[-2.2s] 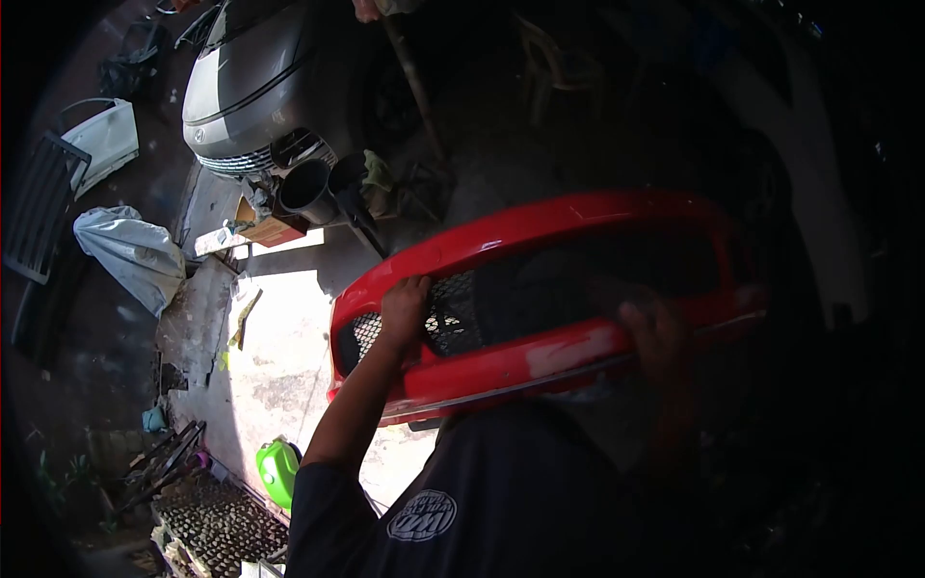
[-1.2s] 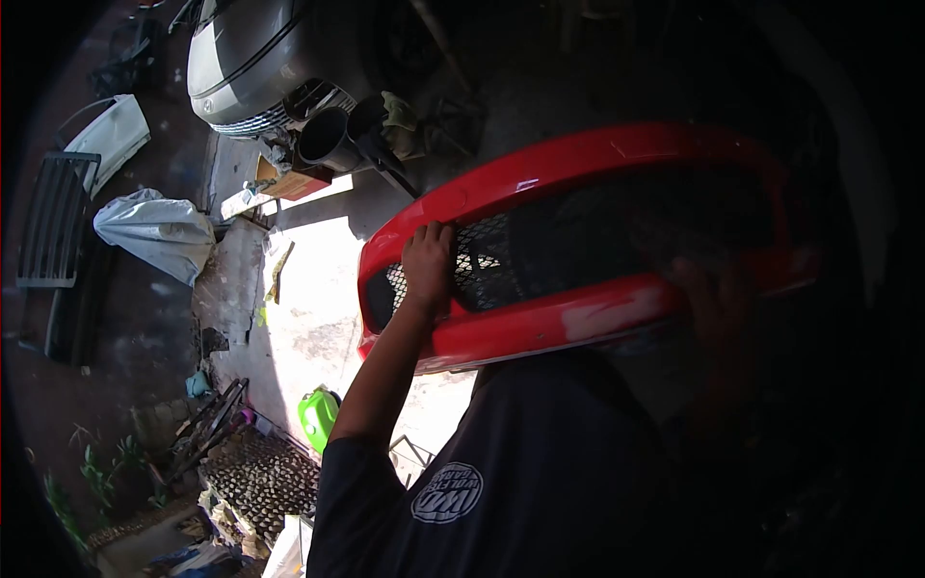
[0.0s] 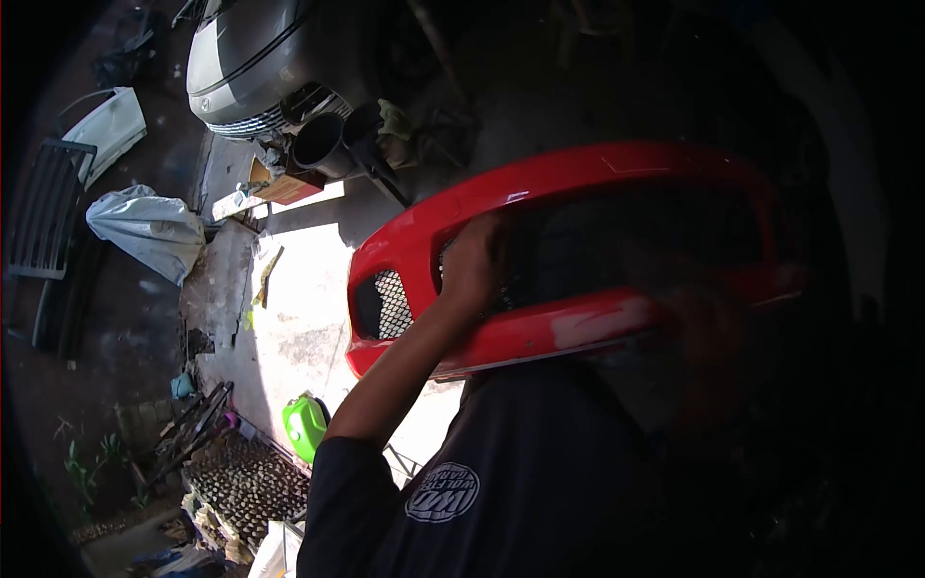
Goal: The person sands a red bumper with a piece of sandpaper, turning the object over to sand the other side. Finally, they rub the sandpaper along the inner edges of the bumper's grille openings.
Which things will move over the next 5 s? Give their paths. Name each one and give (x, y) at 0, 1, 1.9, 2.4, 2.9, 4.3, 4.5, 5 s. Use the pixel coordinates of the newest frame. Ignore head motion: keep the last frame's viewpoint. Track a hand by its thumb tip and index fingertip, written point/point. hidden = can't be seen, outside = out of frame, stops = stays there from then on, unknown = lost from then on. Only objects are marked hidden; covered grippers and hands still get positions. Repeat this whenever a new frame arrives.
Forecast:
dark gray sandpaper sheet: (668, 277) (605, 330) (471, 549) (465, 520) (358, 441) (341, 325) (342, 309) (353, 307)
red car bumper: (581, 249) (530, 269) (530, 269) (530, 269) (530, 269) (525, 270) (523, 270) (530, 258)
left hand: (502, 237)/(500, 224) (369, 431)/(367, 428) (464, 555)/(464, 549) (393, 528)/(397, 520) (348, 472)/(345, 453) (333, 297)/(343, 271) (343, 288)/(362, 251) (361, 281)/(382, 230)
right hand: (676, 297)/(669, 277) (612, 355)/(611, 306) (476, 560)/(469, 549) (473, 526)/(470, 513) (354, 443)/(351, 417) (347, 329)/(360, 323) (349, 317)/(366, 312) (359, 313)/(376, 312)

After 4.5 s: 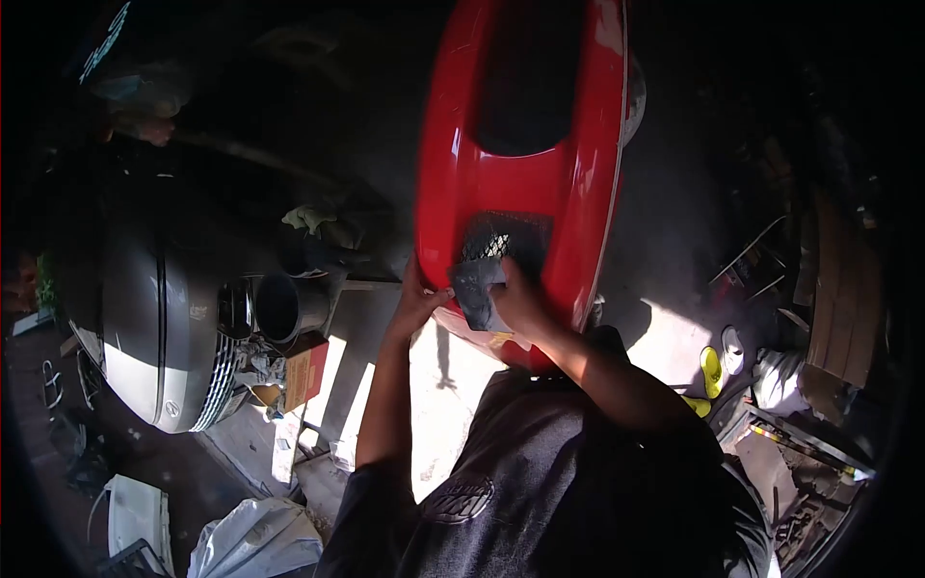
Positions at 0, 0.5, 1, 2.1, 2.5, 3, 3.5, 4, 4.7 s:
red car bumper: (523, 137) (514, 135) (511, 133) (523, 133) (522, 131) (523, 130) (516, 133) (508, 133) (505, 133)
left hand: (452, 291)/(424, 248) (455, 273)/(413, 228) stops

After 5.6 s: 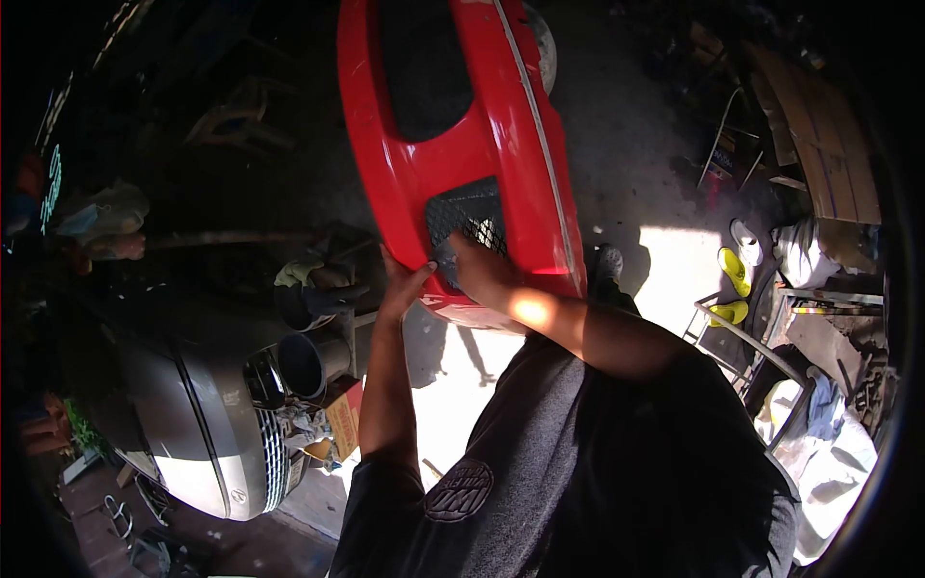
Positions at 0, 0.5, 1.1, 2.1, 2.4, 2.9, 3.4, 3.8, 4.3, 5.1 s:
dark gray sandpaper sheet: (449, 260) (459, 276) (456, 268) (447, 276) (462, 278) (462, 289) (495, 343) (513, 389) (453, 367) (481, 279)
left hand: (433, 262)/(384, 241) (431, 264)/(380, 244) (432, 264)/(382, 244) (433, 265)/(384, 245) (431, 262)/(383, 244) (399, 250)/(387, 243) (441, 326)/(451, 319) (495, 395)/(504, 393) (418, 384)/(426, 376) (375, 278)/(378, 263)
right hand: (455, 257)/(454, 245) (459, 262)/(465, 242) (461, 255)/(463, 243) (446, 262)/(436, 254) (451, 254)/(451, 235) (459, 259)/(469, 247) (495, 323)/(493, 307) (540, 408)/(537, 401) (457, 397)/(458, 396) (454, 305)/(463, 294)

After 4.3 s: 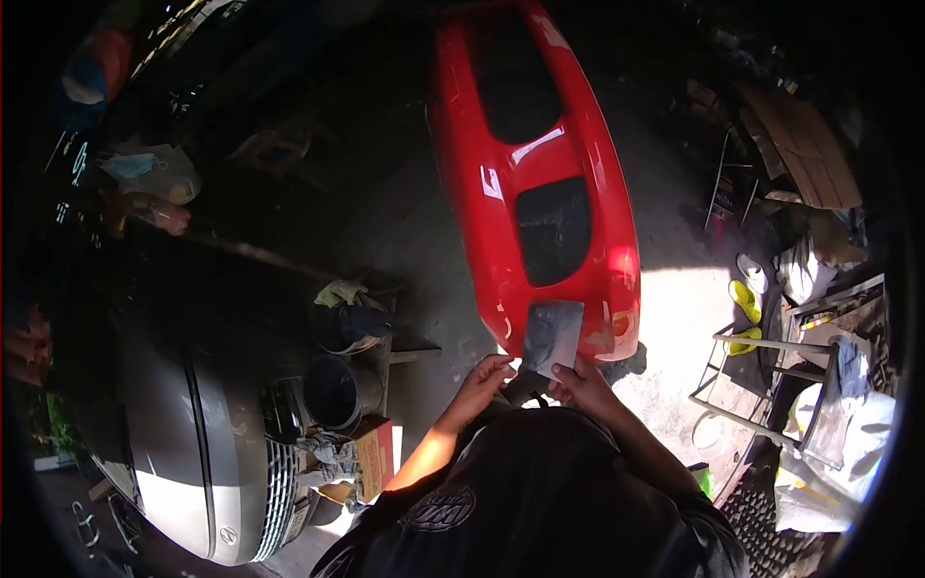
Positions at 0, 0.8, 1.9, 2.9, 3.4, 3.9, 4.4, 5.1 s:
dark gray sandpaper sheet: (552, 337) (575, 251) (563, 246) (559, 251) (552, 255) (546, 256) stops
left hand: (506, 369)/(511, 365) (456, 271)/(452, 266) (462, 230)/(482, 240) stops
right hand: (558, 367)/(555, 371) (556, 272)/(559, 267) (552, 259)/(557, 259) (548, 262)/(552, 262) (544, 263)/(548, 269) stops

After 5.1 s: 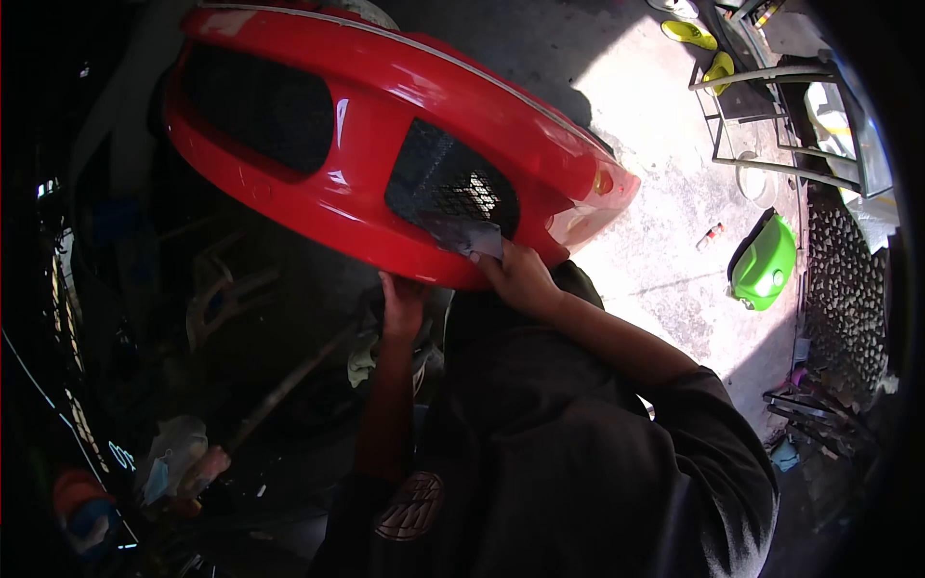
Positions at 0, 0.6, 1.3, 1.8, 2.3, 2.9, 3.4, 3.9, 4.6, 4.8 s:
dark gray sandpaper sheet: (465, 236) (468, 246) (467, 245) (468, 248) (472, 253) (471, 246) (471, 247) (478, 236) (502, 218) (510, 222)
red car bumper: (357, 136) (358, 137) (356, 136) (356, 136) (357, 134) (357, 133) (357, 133) (350, 145) (303, 142) (319, 144)
left hand: (376, 273)/(403, 251) (376, 271)/(403, 251) (375, 272)/(403, 251) (375, 272)/(404, 251) (375, 273)/(405, 253) (377, 272)/(403, 253) (378, 273)/(402, 253) (381, 273)/(405, 255) (420, 273)/(422, 256) (430, 268)/(434, 260)
right hand: (478, 257)/(485, 247) (472, 265)/(482, 253) (470, 259)/(476, 248) (473, 262)/(477, 253) (476, 263)/(479, 254) (475, 261)/(475, 250) (475, 262)/(472, 250) (472, 259)/(476, 244) (498, 250)/(499, 246) (502, 250)/(502, 248)

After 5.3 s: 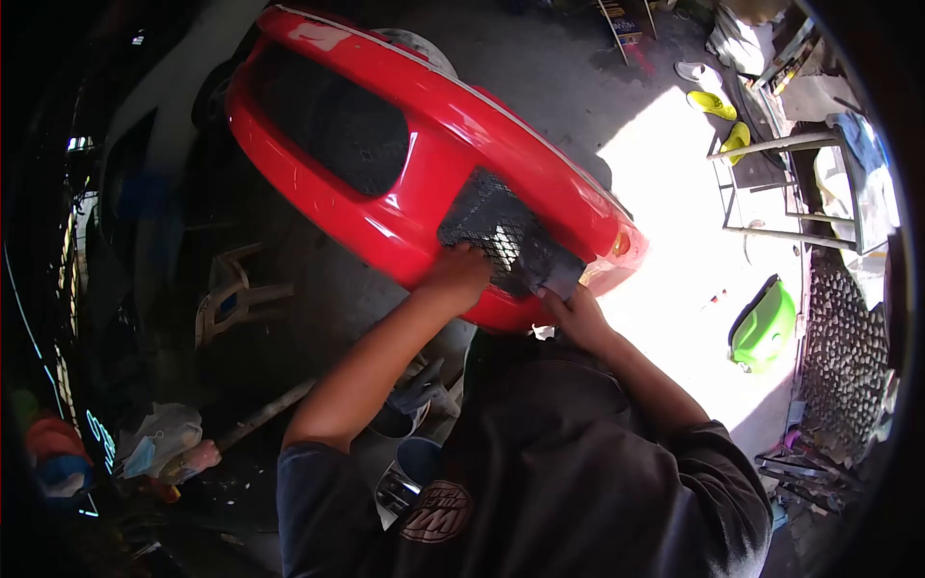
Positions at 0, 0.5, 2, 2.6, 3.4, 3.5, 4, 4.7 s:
dark gray sandpaper sheet: (551, 267) (543, 274) (508, 288) (505, 291) (506, 283) (506, 283) (501, 284) (521, 273)
left hand: (474, 279)/(477, 275) (475, 280)/(476, 279) (410, 297)/(425, 284) (396, 295)/(422, 284) (391, 284)/(421, 263) stops
right hand: (543, 293)/(546, 292) (542, 297)/(544, 290) (518, 298)/(518, 291) (516, 300)/(511, 292) (515, 297)/(516, 290) (515, 297)/(516, 289) (514, 295)/(508, 283) (522, 288)/(519, 283)

